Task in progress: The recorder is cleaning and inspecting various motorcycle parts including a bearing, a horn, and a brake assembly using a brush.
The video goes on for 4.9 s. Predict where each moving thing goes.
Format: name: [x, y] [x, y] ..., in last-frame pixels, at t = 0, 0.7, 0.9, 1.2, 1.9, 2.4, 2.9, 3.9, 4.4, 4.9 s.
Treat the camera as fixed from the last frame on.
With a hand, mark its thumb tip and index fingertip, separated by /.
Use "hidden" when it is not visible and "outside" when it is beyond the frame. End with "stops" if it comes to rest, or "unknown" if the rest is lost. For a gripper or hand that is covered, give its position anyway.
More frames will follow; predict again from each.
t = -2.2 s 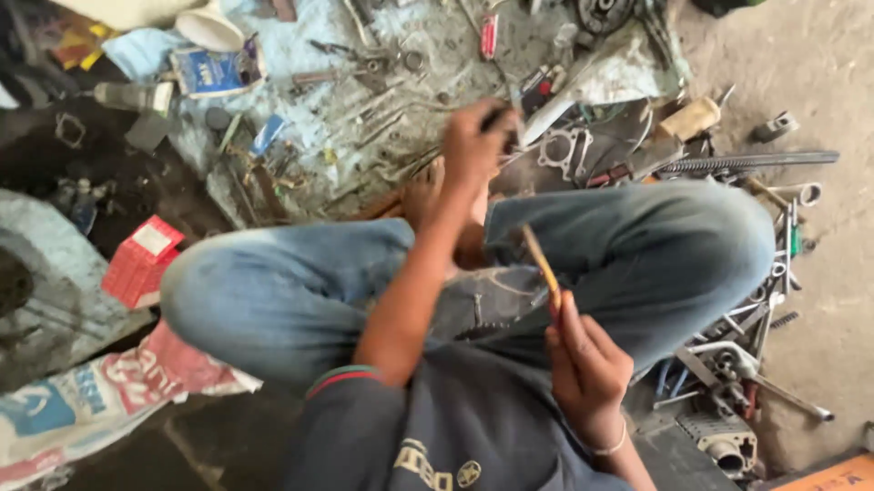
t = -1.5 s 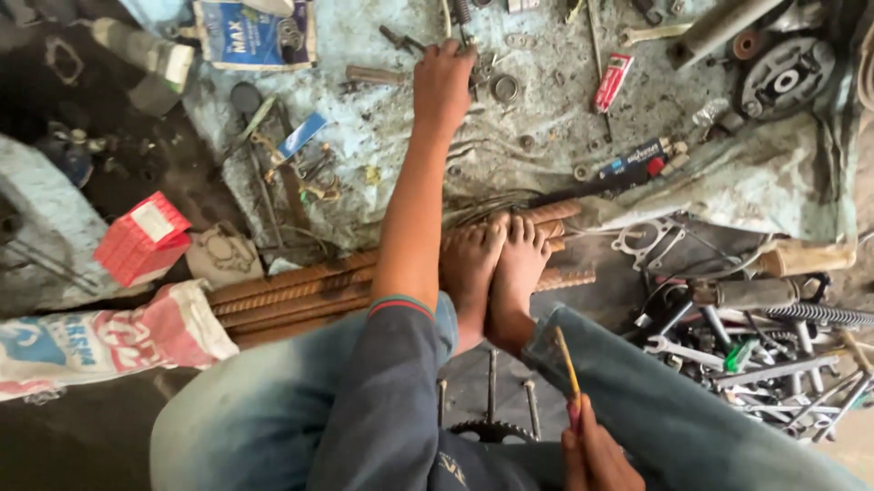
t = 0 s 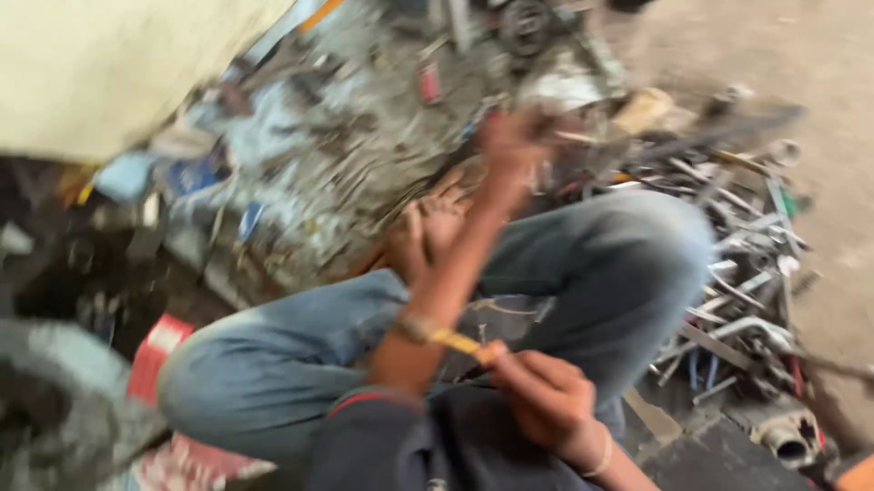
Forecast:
yellow and pink toothbrush: [453, 341] [465, 253] [468, 242] [570, 238] [471, 314] [456, 309] [466, 259] [461, 250] [475, 263] [524, 255]
metal cylinder with thin rod: [255, 131] [255, 131] [339, 132] [438, 252] [388, 294] [384, 278] [403, 278] [371, 297] [406, 271] [402, 191]
left hand: [554, 145]/[559, 121] [306, 130]/[303, 119] [321, 111]/[320, 99] [401, 212]/[432, 188] [375, 244]/[418, 234] [379, 226]/[388, 193] [399, 226]/[411, 207] [356, 275]/[443, 271] [400, 254]/[454, 275] [422, 202]/[444, 216]
right hand: [510, 372]/[496, 351] [488, 292]/[484, 262] [484, 289]/[483, 258] [540, 295]/[545, 263] [498, 348]/[492, 324] [491, 338]/[477, 310] [499, 318]/[487, 287] [523, 270]/[495, 256] [506, 301]/[495, 286] [540, 299]/[539, 280]

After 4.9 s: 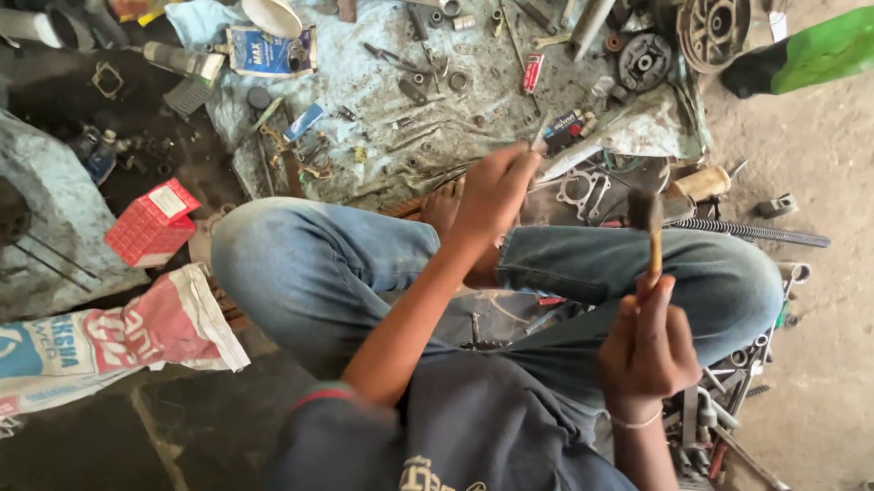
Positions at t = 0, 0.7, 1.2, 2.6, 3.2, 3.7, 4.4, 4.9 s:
yellow and pink toothbrush: [654, 248] [604, 218] [595, 186] [591, 193] [568, 223] [562, 243] [661, 223] [646, 213]
flat metal piece with holes: [412, 90] [437, 23] [439, 30] [460, 249] [460, 258] [429, 247] hidden hidden
metal part with coil spring: [419, 23] [419, 23] [419, 23] [419, 23] [419, 23] [419, 23] [419, 23] outside
left hand: [540, 162]/[545, 186] [459, 55]/[438, 39] [458, 68]/[459, 58] [520, 199]/[532, 180] [525, 217]/[521, 199] [520, 215]/[505, 184] [622, 233]/[638, 200] outside
right hand: [639, 295]/[665, 276] [602, 265]/[620, 237] [591, 225]/[609, 195] [604, 269]/[612, 237] [596, 280]/[605, 254] [575, 288]/[578, 268] [631, 279]/[659, 250] unknown

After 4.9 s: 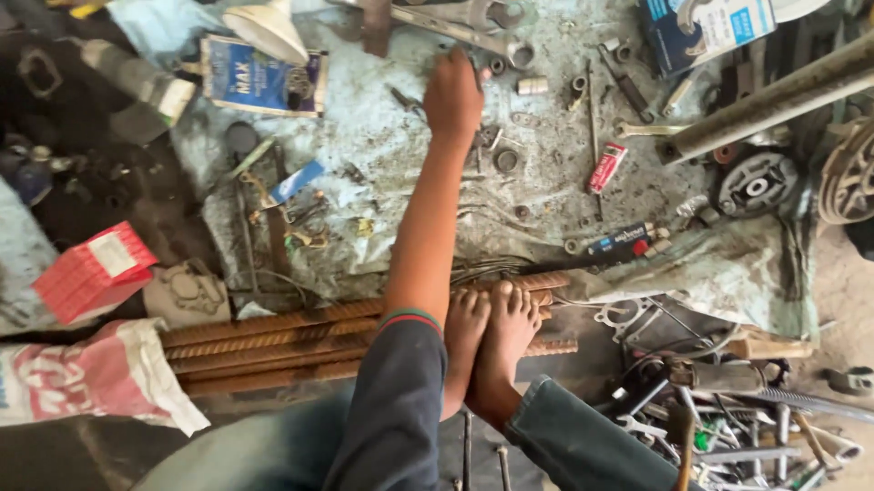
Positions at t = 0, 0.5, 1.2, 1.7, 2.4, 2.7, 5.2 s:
yellow and pink toothbrush: [682, 437] [664, 401] outside outside outside outside [703, 318]
metal part with coil spring: [474, 71] [495, 108] [631, 412] [655, 446] [651, 418] [631, 434] hidden
large silver ring spanner: [453, 31] [453, 31] [453, 31] [453, 31] [453, 31] [453, 31] outside
left hand: [482, 71]/[460, 61] [484, 105]/[478, 100] outside outside outside/[584, 464] outside/[571, 479] outside

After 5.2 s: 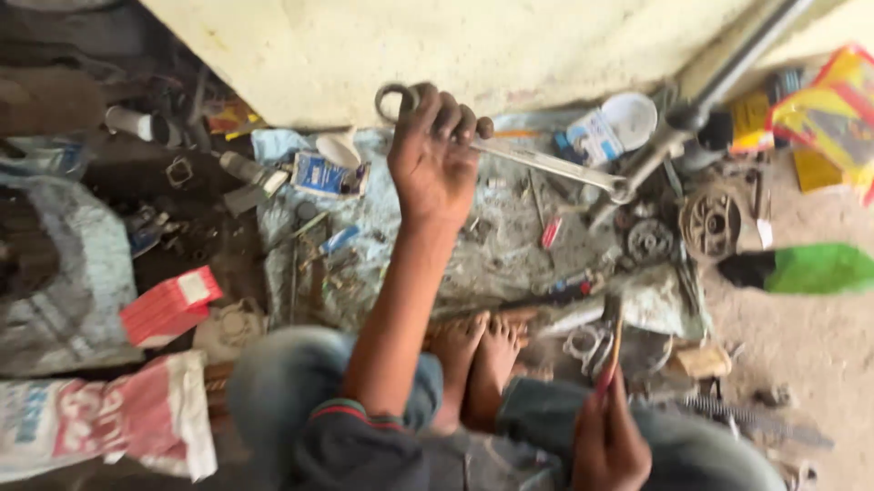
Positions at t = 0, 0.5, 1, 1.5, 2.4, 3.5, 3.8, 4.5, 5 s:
yellow and pink toothbrush: [615, 341] [591, 398] [664, 441] [687, 445] [562, 441] [581, 439] [610, 449] outside [541, 465]
large silver ring spanner: [512, 150] [553, 404] [585, 424] [577, 404] [599, 402] [577, 365] [573, 362] [568, 320] outside
left hand: [424, 106]/[433, 120] [409, 403]/[457, 420] [435, 406]/[479, 412] [432, 380]/[469, 396] [445, 377]/[507, 391] [438, 365]/[494, 378] [414, 370]/[470, 390] [457, 329]/[498, 347] [643, 467]/[628, 456]
right hand: [590, 397]/[616, 365] [556, 451]/[579, 428] outside/[630, 476] outside/[651, 482] outside/[608, 483] outside/[613, 476] outside/[618, 483] outside outside

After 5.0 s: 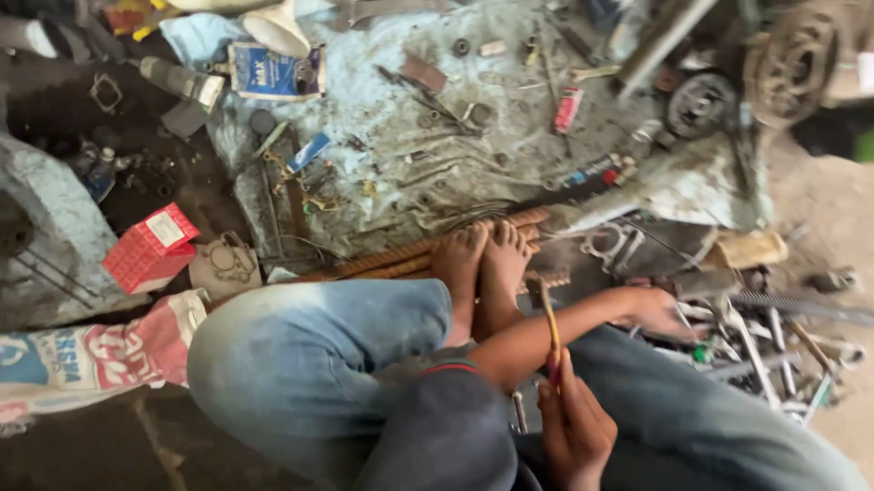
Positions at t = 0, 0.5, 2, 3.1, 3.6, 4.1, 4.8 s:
yellow and pink toothbrush: [552, 327] [548, 305] [521, 419] [489, 361] [509, 340] [532, 315] [529, 323]
dark metal pliers: [429, 100] [447, 71] hidden hidden hidden hidden hidden
brown sandpaper piece: [423, 74] [423, 74] [423, 74] [423, 74] [423, 74] [431, 63] [440, 50]
left hand: [676, 316]/[661, 306] [474, 104]/[475, 99] [625, 211]/[629, 208] [450, 96]/[443, 96] unknown
right hand: [546, 385]/[564, 353] [545, 361]/[560, 329] outside/[550, 468] [523, 423]/[533, 403] unknown

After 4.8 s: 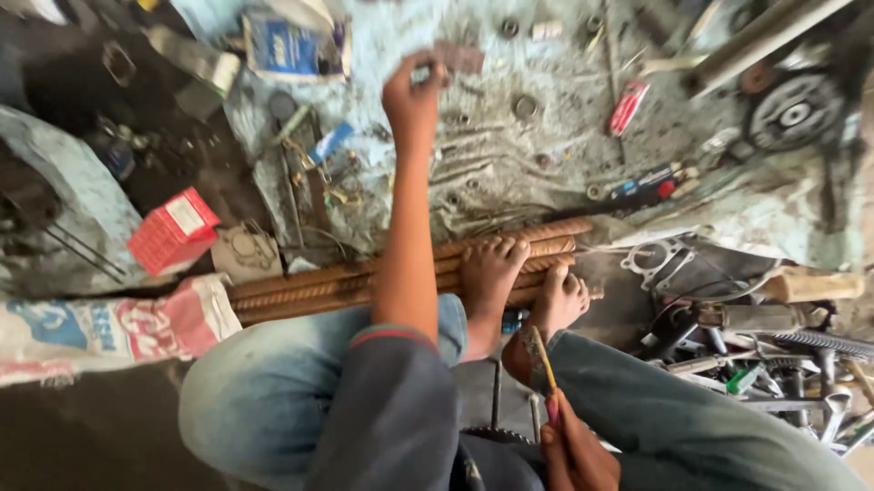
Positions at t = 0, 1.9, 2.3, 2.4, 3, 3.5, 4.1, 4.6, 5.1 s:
yellow and pink toothbrush: [546, 371] hidden [762, 447] [786, 461] outside outside outside outside outside
brown sandpaper piece: [459, 59] [485, 59] stops
round metal brake shoe assembly: [795, 112] [809, 82] [783, 211] [757, 280] [682, 432] [687, 423] [657, 444] outside [630, 402]
left hand: [443, 69]/[438, 57] [792, 108]/[857, 87] [774, 193]/[830, 163] [732, 237]/[837, 226] [626, 439]/[733, 449] [629, 417]/outside [627, 443]/[707, 435] outside [648, 401]/[718, 396]

